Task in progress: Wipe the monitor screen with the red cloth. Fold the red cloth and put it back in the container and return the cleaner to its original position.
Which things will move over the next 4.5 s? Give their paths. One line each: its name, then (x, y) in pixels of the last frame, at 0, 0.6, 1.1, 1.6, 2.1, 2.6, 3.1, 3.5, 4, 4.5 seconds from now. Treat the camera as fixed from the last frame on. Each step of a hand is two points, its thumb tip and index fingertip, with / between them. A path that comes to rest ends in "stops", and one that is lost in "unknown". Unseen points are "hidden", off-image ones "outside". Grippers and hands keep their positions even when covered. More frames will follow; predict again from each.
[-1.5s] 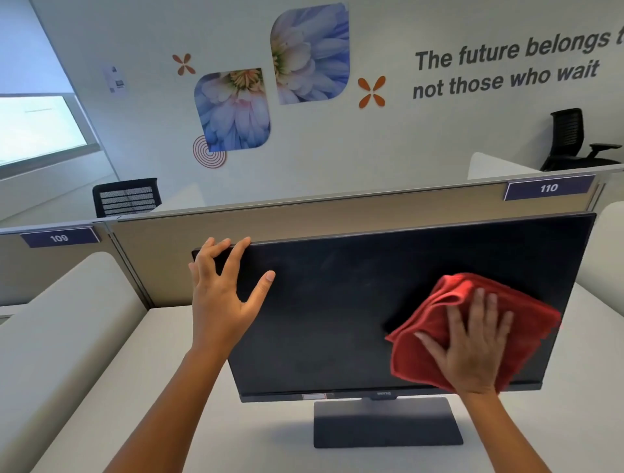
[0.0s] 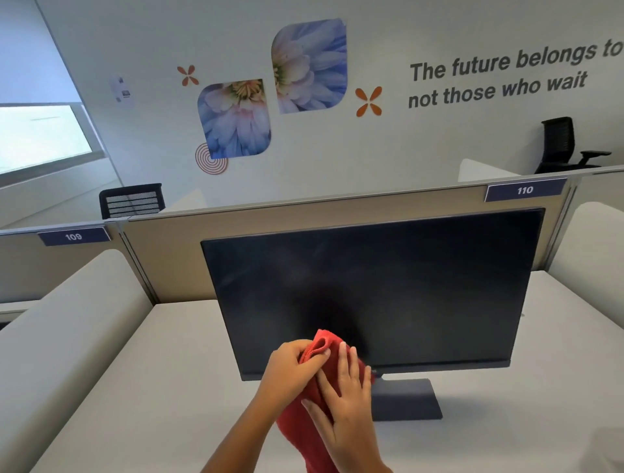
red cloth: (320, 400) (350, 424) (381, 463) outside outside outside outside outside outside outside
left hand: (329, 348)/(330, 353) (344, 377)/(352, 377) outside outside (336, 469)/(333, 462) (351, 472)/(334, 443) outside/(362, 462) outside/(351, 466) outside/(322, 472) outside/(374, 471)
right hand: (309, 392)/(317, 356) (388, 402)/(385, 385) outside outside (421, 472)/(420, 452) (423, 469)/(425, 450) outside outside outside outside

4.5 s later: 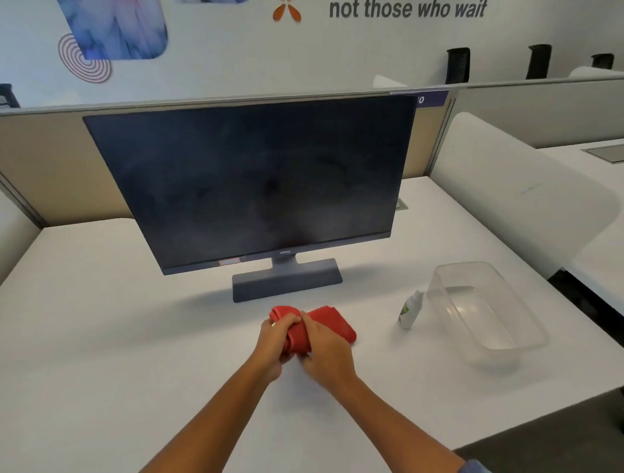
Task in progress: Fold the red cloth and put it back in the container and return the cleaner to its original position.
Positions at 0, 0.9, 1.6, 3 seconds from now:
red cloth: (312, 329) (542, 261) (507, 327) (503, 331)
small white spray bottle: (410, 310) (410, 310) (410, 310) (458, 265)
left hand: (299, 317)/(288, 316) (362, 324)/(347, 312) (373, 349)/(351, 330) (363, 351)/(347, 330)
right hand: (293, 346)/(301, 314) (527, 284)/(537, 261) (492, 351)/(484, 346) (461, 252)/(467, 244)

